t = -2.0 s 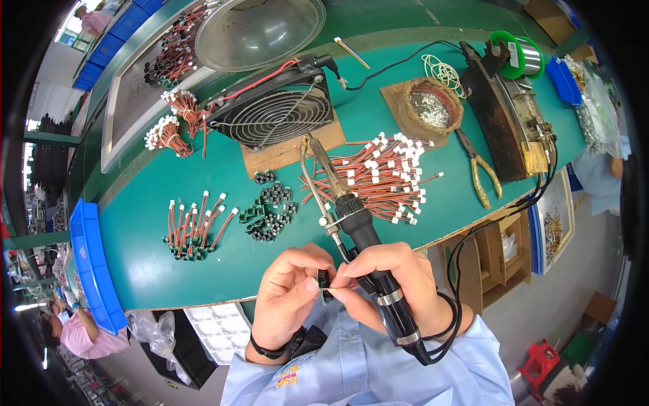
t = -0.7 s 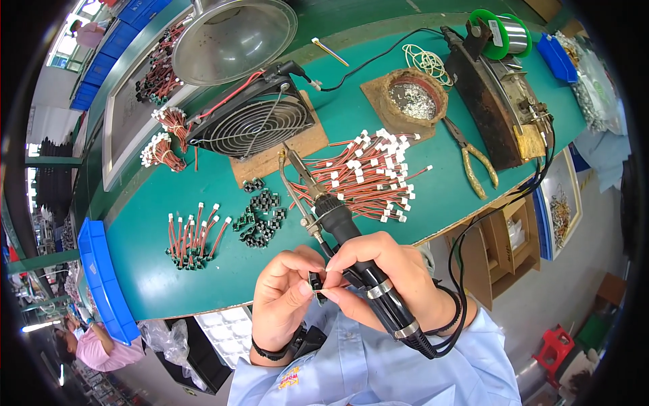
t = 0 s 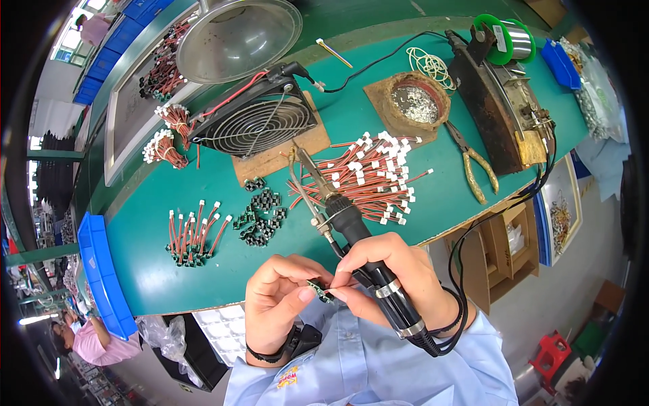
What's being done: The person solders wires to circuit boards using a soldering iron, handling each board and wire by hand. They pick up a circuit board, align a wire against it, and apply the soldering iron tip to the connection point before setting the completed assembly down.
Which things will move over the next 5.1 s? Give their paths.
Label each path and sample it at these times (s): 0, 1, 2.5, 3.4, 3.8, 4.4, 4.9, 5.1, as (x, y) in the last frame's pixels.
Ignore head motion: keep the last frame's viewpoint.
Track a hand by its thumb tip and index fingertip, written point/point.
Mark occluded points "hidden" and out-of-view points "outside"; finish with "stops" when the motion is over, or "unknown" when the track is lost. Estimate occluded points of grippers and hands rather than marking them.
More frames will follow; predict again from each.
black soldering iron: (357, 233) (382, 292) (385, 291) (394, 298) (389, 298) (429, 250) (458, 209) (458, 169)
small green circuit board: (319, 291) (297, 242) hidden (296, 251) (296, 252) (299, 252) (306, 259) (297, 261)
red-black wire with white connector: (342, 288) (312, 221) hidden (310, 228) (312, 231) (316, 229) (328, 231) (324, 231)
left hand: (307, 293)/(306, 277) (295, 242)/(284, 240) unknown
right hand: (336, 292)/(350, 258) (383, 314)/(379, 295) (386, 315)/(383, 294) (388, 329)/(395, 302) (383, 329)/(387, 302) unknown

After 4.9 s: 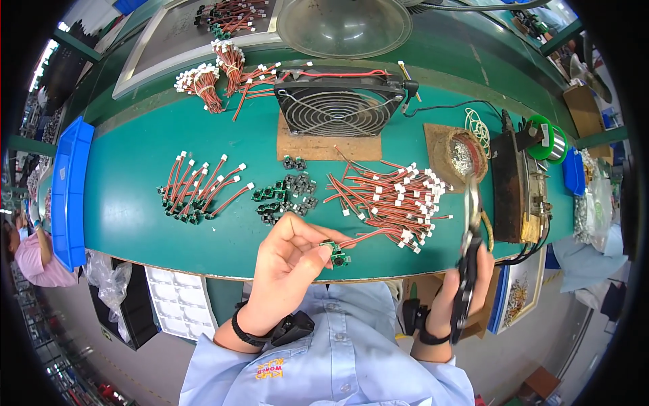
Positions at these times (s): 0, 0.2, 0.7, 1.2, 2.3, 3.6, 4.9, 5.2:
black soldering iron: (469, 254) (472, 223) (373, 227) (434, 215) (398, 241) (391, 241) (395, 239) (403, 227)
small green circuit board: (337, 255) (326, 255) (277, 262) (300, 255) (337, 270) stops
red-black wire with white connector: (369, 235) (364, 234) (311, 238) (328, 236) (357, 267) (353, 267) (356, 271) (365, 257)
red-black wire with white connector: hidden hidden hidden hidden (363, 292) (360, 289) (367, 289) (375, 280)
left hand: (326, 248)/(318, 240) (318, 248)/(309, 244) (267, 256)/(262, 251) (293, 256)/(291, 244) (324, 262)/(345, 256) (324, 264)/(342, 255) (332, 270)/(343, 269) (338, 272)/(336, 265)
right hand: (442, 273)/(471, 249) (461, 233)/(483, 216) (372, 253)/(368, 244) (382, 237)/(410, 230) (349, 292)/(388, 271) (349, 291)/(383, 267) (359, 291)/(383, 262) (360, 287)/(391, 259)

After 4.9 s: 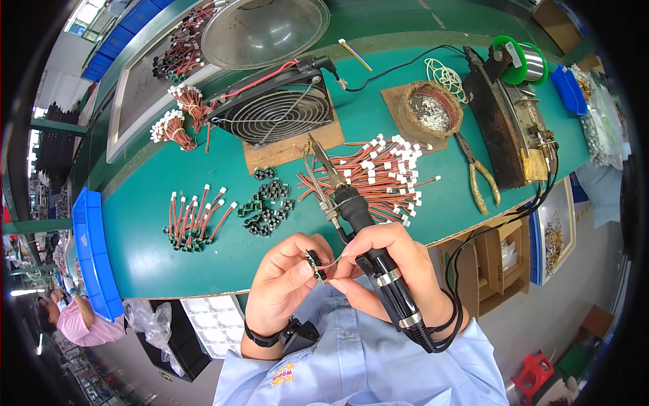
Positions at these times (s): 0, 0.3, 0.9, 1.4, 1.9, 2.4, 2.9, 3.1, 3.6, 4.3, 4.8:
black soldering iron: (360, 221) (368, 206) (371, 202) (390, 281) (375, 288) (377, 287) (379, 287) (380, 291) (437, 265) (433, 184) (378, 184)
small green circuit board: (314, 265) (313, 266) (307, 264) (271, 226) (277, 227) (280, 228) (279, 229) (279, 229) (272, 232) (217, 253) (197, 246)
red-black wire with white connector: (333, 262) (337, 246) (336, 238) (283, 205) (286, 208) (288, 209) (288, 209) (289, 209) (286, 211) (241, 235) (213, 228)
red-black wire with white connector: (342, 278) (351, 268) (347, 266) (305, 213) (308, 214) (311, 214) (311, 215) (311, 215) (313, 217) (253, 244) (220, 235)
left hand: (304, 265)/(321, 262) (309, 267)/(313, 260) (302, 261)/(308, 257) (278, 230)/(278, 228) (283, 232)/(281, 230) (285, 234)/(283, 231) unknown
right hand: (340, 281)/(347, 248) (343, 277)/(358, 243) (344, 271)/(361, 231) (379, 309)/(389, 288) (369, 312)/(368, 300) (371, 311)/(369, 299) (372, 313)/(371, 301) (373, 315)/(372, 303) (406, 302)/(424, 280) (411, 208)/(419, 196) (375, 216)/(364, 204)

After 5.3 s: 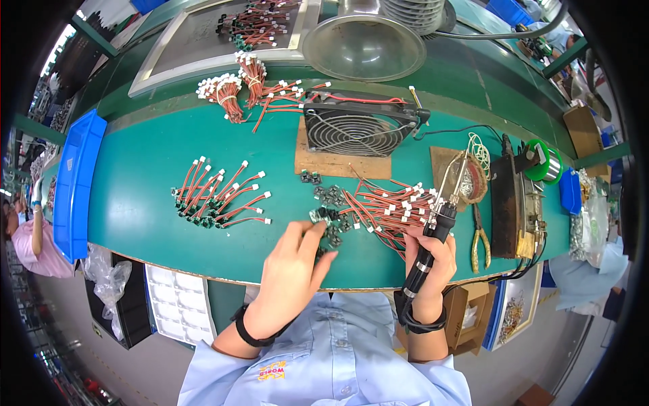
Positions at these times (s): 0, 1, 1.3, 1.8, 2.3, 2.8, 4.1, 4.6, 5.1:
black soldering iron: (438, 228) (431, 247) (431, 252) (394, 266) (396, 269) (399, 271) (413, 249) (403, 252) (403, 252)
red-black wire with white connector: hidden (380, 279) (381, 282) (369, 272) (372, 287) (374, 301) (387, 299) (377, 298) (378, 298)
left hand: (325, 252)/(318, 225) (362, 282)/(361, 277) (361, 285)/(359, 280) (357, 272)/(355, 272) (359, 293)/(361, 287) (354, 306)/(360, 298) (353, 292)/(366, 281) (343, 286)/(357, 276) (342, 287)/(357, 276)
right hand: (409, 234)/(422, 237) (391, 281)/(417, 275) (393, 285)/(420, 278) (379, 291)/(380, 287) (377, 298)/(381, 287) (369, 301)/(388, 293) (369, 302)/(403, 284) (362, 297)/(393, 287) (363, 296)/(393, 286)

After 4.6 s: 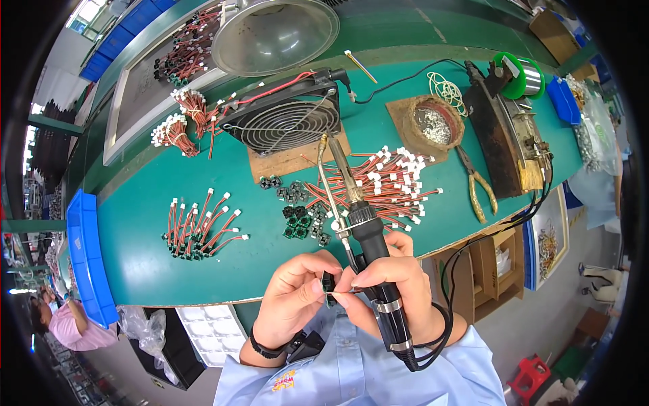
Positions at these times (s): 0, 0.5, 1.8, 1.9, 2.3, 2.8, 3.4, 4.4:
black soldering iron: (369, 233) (369, 233) (370, 230) (370, 230) (381, 226) (419, 222) (391, 299) (392, 298)
small green circuit board: (329, 288) (329, 287) (334, 286) (334, 285) (342, 286) (326, 261) (312, 245) (313, 246)
red-black wire with white connector: (352, 291) (353, 291) (358, 286) (358, 285) (368, 280) (352, 239) (330, 222) (332, 225)
left hand: (318, 285)/(335, 269) (318, 286)/(334, 270) (325, 288)/(336, 270) (327, 288)/(336, 269) (329, 288)/(336, 273) (320, 262)/(316, 256) (308, 248)/(301, 242) (312, 249)/(305, 242)
right hand: (341, 292)/(359, 278) (342, 290)/(359, 277) (348, 290)/(362, 265) (351, 289)/(362, 265) (359, 282)/(371, 261) (372, 279)/(401, 233) (386, 320)/(390, 299) (385, 320)/(388, 300)

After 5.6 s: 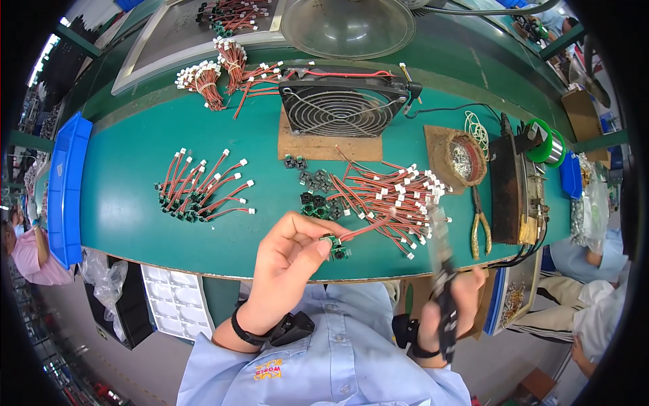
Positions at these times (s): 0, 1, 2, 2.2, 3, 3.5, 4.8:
black soldering iron: (444, 289) (405, 319) (473, 265) (416, 309) (398, 313) stops
small green circuit board: (336, 248) (341, 262) (338, 254) (340, 251) stops
red-black wire with white connector: (365, 229) (371, 249) (367, 240) (369, 237) (365, 235) stops
left hand: (326, 244)/(323, 237) (335, 260)/(334, 253) (331, 251)/(329, 246) (333, 249)/(329, 241) (334, 253)/(328, 244) (333, 252)/(327, 242) (329, 247)/(324, 239)
right hand: (417, 298)/(445, 279) (395, 345)/(409, 322) (452, 269)/(478, 245) (406, 336)/(428, 312) (383, 337)/(398, 319) (384, 341)/(398, 322) (385, 342)/(404, 318)

